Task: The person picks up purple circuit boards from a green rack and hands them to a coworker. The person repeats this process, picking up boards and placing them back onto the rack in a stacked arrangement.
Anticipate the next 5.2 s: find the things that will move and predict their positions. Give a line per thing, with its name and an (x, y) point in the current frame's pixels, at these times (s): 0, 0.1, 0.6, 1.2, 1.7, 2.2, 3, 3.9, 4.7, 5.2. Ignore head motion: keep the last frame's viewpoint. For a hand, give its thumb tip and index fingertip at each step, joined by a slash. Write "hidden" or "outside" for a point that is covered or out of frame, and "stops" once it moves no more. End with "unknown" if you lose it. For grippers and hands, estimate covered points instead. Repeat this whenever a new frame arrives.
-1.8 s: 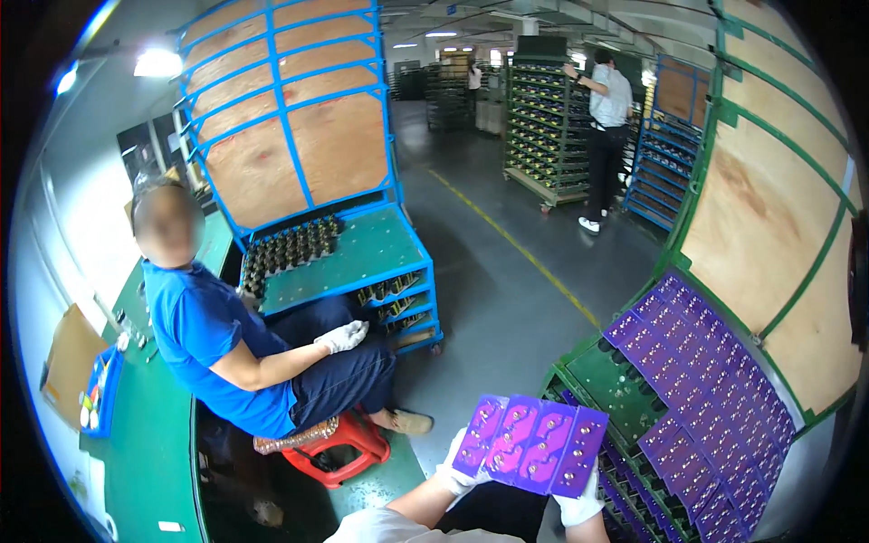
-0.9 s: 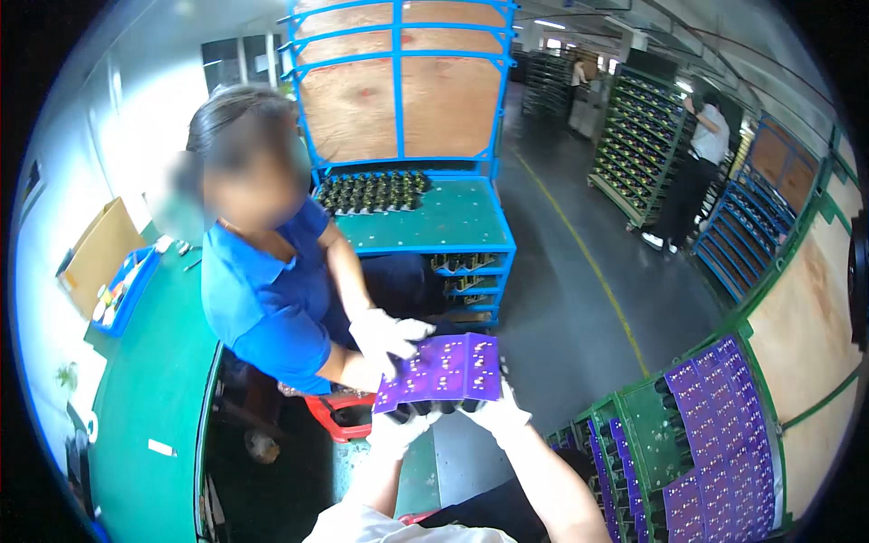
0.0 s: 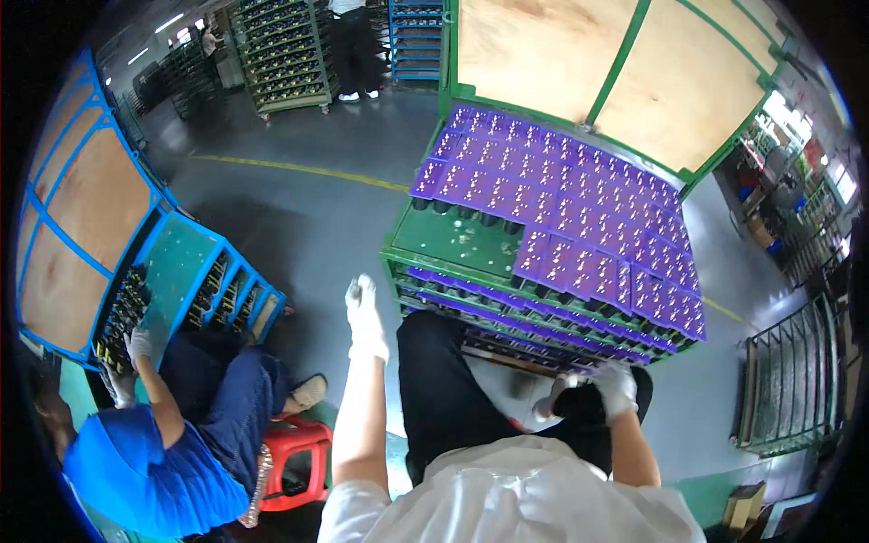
green rack with plywood panels: (557, 210) (557, 210) (570, 205) (575, 204) (552, 226) (553, 222) (547, 208) (563, 223) stops
left hand: (367, 280)/(356, 280) (394, 249)/(373, 266) (382, 244)/(370, 252) (379, 229)/(366, 236) (370, 236)/(357, 243) (372, 249)/(362, 255) (391, 241)/(369, 242) (470, 285)/(463, 279) (513, 286)/(494, 264) (504, 295)/(493, 277)
right hand: (596, 374)/(596, 370) (675, 367)/(669, 366) (693, 342)/(687, 331) (685, 361)/(674, 350) unknown

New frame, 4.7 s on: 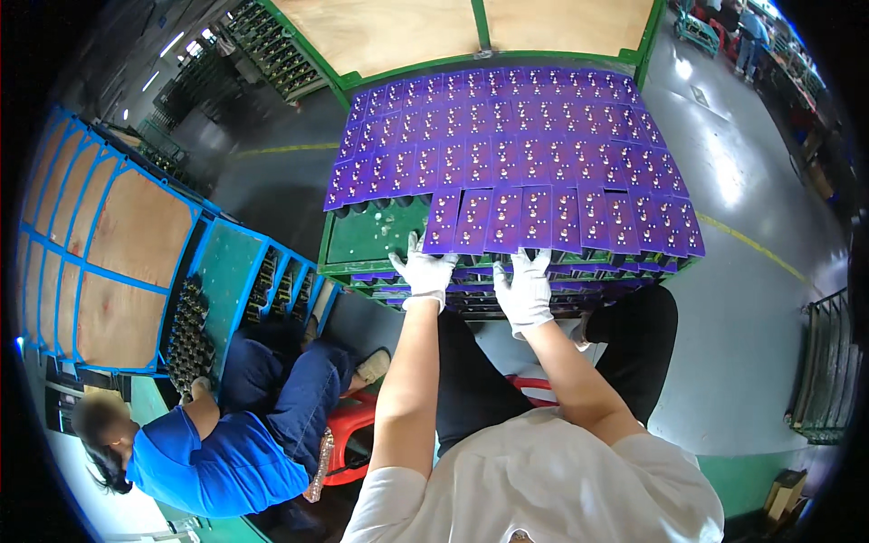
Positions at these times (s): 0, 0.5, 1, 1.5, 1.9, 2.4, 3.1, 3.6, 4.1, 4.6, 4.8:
bunch of purple circuit boards: (500, 220) (506, 223) (496, 223) (501, 250) (502, 256) (501, 260) (504, 265) (504, 269) (489, 279) (495, 298) (493, 302)
left hand: (456, 249)/(437, 231) (443, 262)/(437, 244) (432, 254)/(426, 232) (469, 301)/(460, 289) (432, 295)/(448, 286) (449, 294)/(456, 275) (444, 313)/(456, 293) (449, 312)/(453, 291) (454, 325)/(446, 304) (463, 348)/(461, 332) (462, 355)/(456, 336)
right hand: (501, 271)/(513, 241) (496, 274)/(510, 261) (479, 275)/(490, 257) (517, 300)/(513, 279) (554, 260)/(528, 258) (558, 257)/(526, 254) (507, 310)/(510, 280) (547, 286)/(541, 269) (525, 296)/(522, 268) (533, 298)/(532, 276) (535, 300)/(534, 278)

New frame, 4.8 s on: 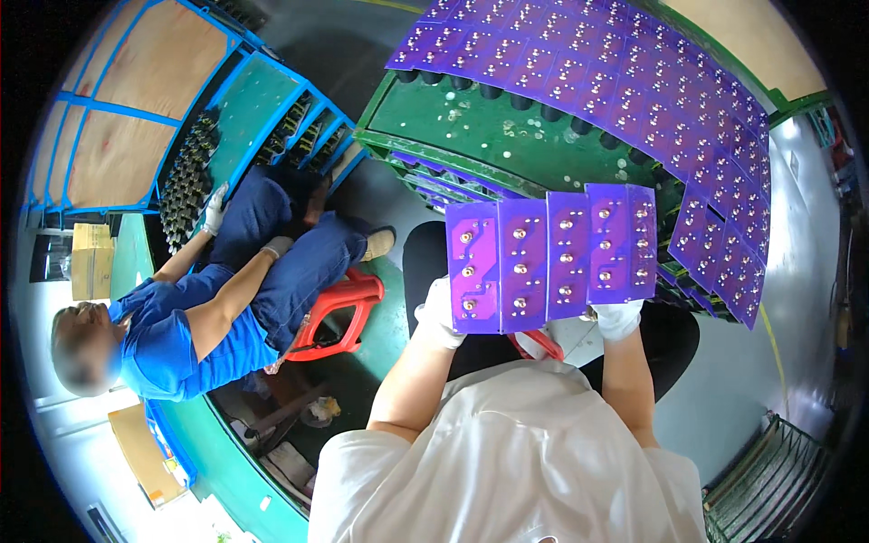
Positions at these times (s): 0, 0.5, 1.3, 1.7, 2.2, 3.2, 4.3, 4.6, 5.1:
bunch of purple circuit boards: (553, 257) (558, 283) (555, 307) (548, 308) (548, 312) (526, 311) (471, 289) (452, 283) (389, 253)
left hand: (489, 293)/(490, 269) (425, 302)/(454, 271) (438, 311)/(459, 283) (463, 318)/(462, 290) (460, 316)/(463, 286) (435, 291)/(451, 267) (393, 291)/(411, 269) (381, 287)/(397, 266) (338, 286)/(344, 266)
right hand: (592, 272)/(602, 249) (615, 309)/(628, 273) (600, 333)/(625, 303) (606, 339)/(620, 308) (620, 331)/(631, 303) (635, 344)/(615, 312) (551, 330)/(525, 301) (525, 328)/(500, 312) (465, 251)/(413, 240)

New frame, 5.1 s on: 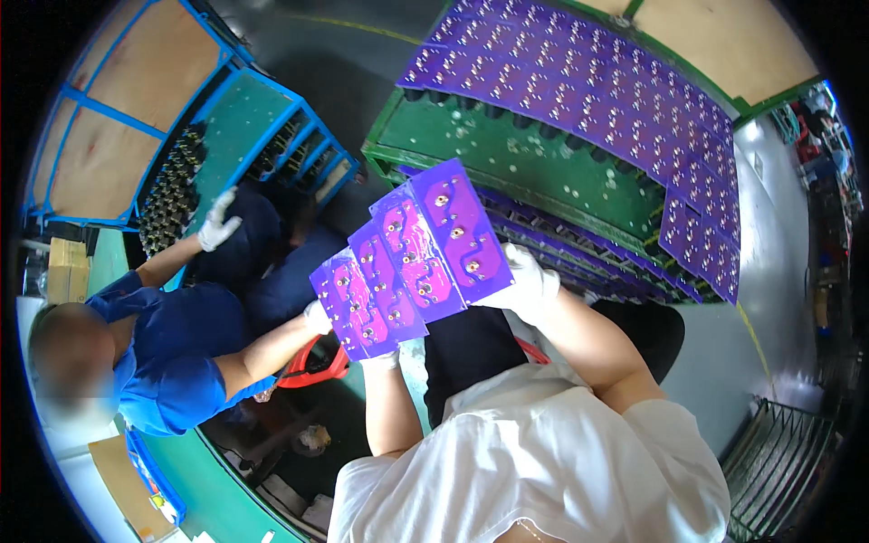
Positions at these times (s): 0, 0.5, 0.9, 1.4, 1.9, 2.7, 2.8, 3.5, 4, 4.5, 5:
bunch of purple circuit boards: (407, 261) (310, 242) (278, 221) hidden hidden hidden hidden hidden hidden hidden hidden
bunch of purple circuit boards: (701, 250) (701, 250) (701, 250) (701, 250) (701, 250) (701, 250) (702, 246) (709, 241) (698, 280) (661, 268) (635, 279)
left hand: (343, 302)/(351, 280) (282, 301)/(289, 273) (250, 289)/(269, 257) (322, 283)/(351, 268) (559, 251)/(556, 233) (630, 230)/(627, 201) (632, 229)/(628, 201) (652, 242)/(650, 226) (670, 322)/(684, 264) (602, 280)/(605, 241) (599, 293)/(593, 241)
right hand: (497, 248)/(443, 242) (334, 265)/(316, 231) (293, 236)/(281, 220) (388, 243)/(367, 248) (661, 306)/(655, 296) (699, 278)/(724, 286) (700, 278)/(722, 286) (705, 269)/(718, 269) (685, 291)/(684, 269) (670, 285)/(657, 258) (620, 288)/(619, 262)

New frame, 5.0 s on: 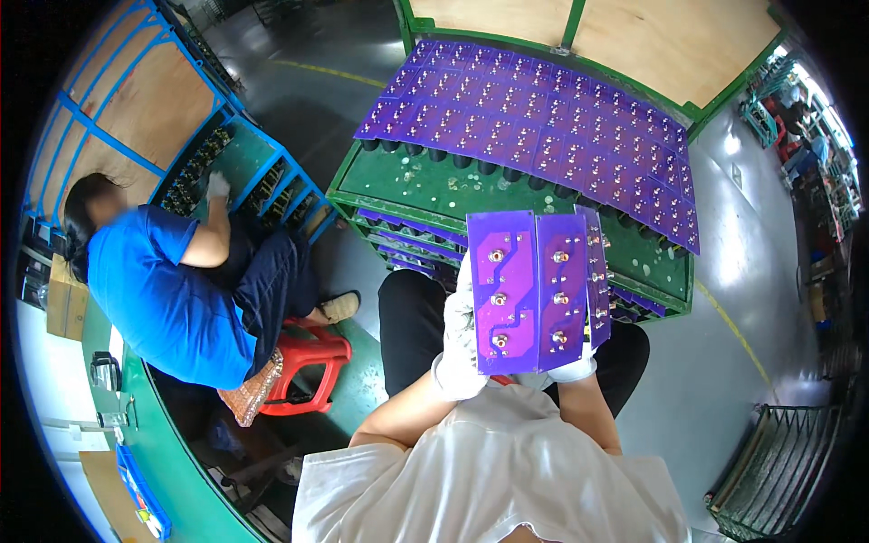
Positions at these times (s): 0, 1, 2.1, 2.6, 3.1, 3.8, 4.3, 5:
bunch of purple circuit boards: (538, 291) (524, 279) (510, 271) (503, 265) (470, 265) (435, 287) (410, 303) (388, 296)
left hand: (497, 303)/(499, 260) (486, 311)/(482, 258) (421, 296)/(433, 259) (399, 295)/(423, 263) (422, 295)/(409, 269) (369, 306)/(367, 274) (306, 309)/(344, 266) unknown
right hand: (562, 310)/(560, 286) (569, 299)/(565, 269) (566, 309)/(571, 285) (579, 296)/(573, 266) (516, 315)/(535, 279) (503, 319)/(533, 272) (458, 358)/(519, 277) (493, 275)/(441, 255)

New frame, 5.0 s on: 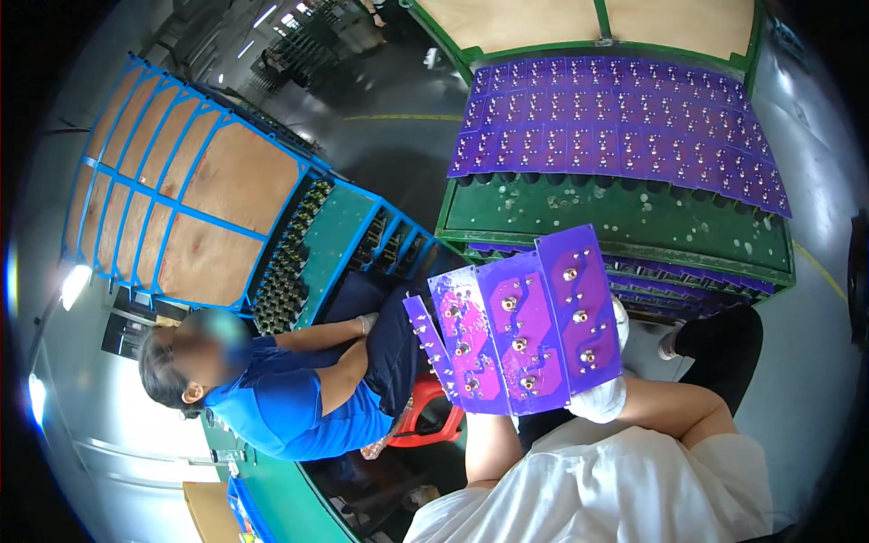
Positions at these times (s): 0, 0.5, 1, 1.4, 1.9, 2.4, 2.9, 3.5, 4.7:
bunch of purple circuit boards: (515, 326) (520, 319) (518, 320) (516, 314) (481, 306) (433, 306) (396, 301) (379, 306) hidden
right hand: (607, 288)/(556, 277) (606, 301)/(557, 277) (585, 308)/(546, 286) (583, 289)/(527, 277) (544, 280)/(496, 275) (454, 325)/(456, 268) (427, 307)/(434, 256) (413, 286)/(410, 262) (606, 263)/(604, 257)

